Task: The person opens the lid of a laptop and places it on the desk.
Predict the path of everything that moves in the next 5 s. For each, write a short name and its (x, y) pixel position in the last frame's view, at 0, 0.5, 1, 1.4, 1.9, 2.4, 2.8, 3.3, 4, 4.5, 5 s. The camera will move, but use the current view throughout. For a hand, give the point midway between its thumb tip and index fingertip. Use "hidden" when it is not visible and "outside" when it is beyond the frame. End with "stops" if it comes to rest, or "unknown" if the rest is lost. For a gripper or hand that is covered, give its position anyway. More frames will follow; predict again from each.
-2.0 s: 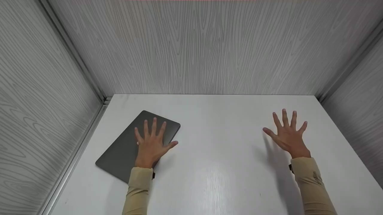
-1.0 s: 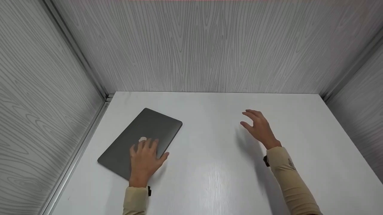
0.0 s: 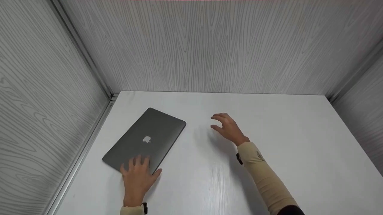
gray laptop: (146, 142) (146, 142) (146, 142) (146, 142) (146, 139) (145, 138) (144, 139) (144, 140) (150, 140) (158, 135) (164, 134)
left hand: (152, 160) (148, 160) (147, 161) (145, 164) (144, 164) (144, 166) (145, 166) (144, 168) (147, 164) (151, 160) (156, 159)
right hand: (208, 119) (195, 119) (183, 125) (175, 127) (170, 126) (170, 126) (171, 126) (171, 126) (177, 128) (185, 129) (192, 129)

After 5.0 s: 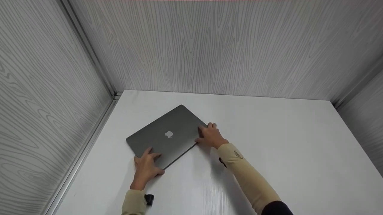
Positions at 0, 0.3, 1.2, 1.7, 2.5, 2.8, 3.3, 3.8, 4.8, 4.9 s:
gray laptop: (169, 136) (174, 134) (186, 133) (194, 133) (196, 132) (198, 133) (204, 133) (210, 133) (218, 134) (218, 134)
left hand: (159, 160) (163, 158) (173, 155) (179, 154) (176, 152) (177, 151) (181, 150) (186, 149) (192, 145) (191, 145)
right hand: (195, 131) (200, 131) (212, 132) (219, 134) (219, 132) (220, 133) (226, 135) (232, 138) (241, 146) (240, 146)

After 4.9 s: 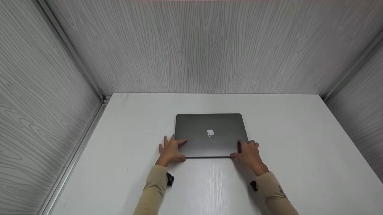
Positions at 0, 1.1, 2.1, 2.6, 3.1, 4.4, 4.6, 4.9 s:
left hand: (184, 147) (184, 147) (183, 148) (175, 148) (174, 149) (180, 164) (185, 171) (190, 175)
right hand: (233, 145) (232, 145) (223, 146) (210, 146) stops

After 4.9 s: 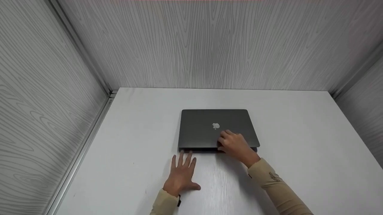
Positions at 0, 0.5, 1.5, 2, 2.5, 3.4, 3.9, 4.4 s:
right hand: (217, 142) (217, 143) (234, 142) (244, 142) (249, 139) (251, 132) (251, 130) (250, 126)

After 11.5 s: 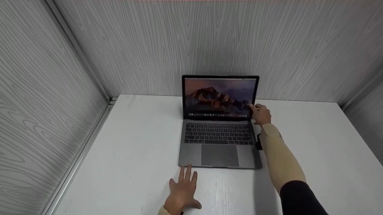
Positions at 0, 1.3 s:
right hand: (248, 106) (248, 126)

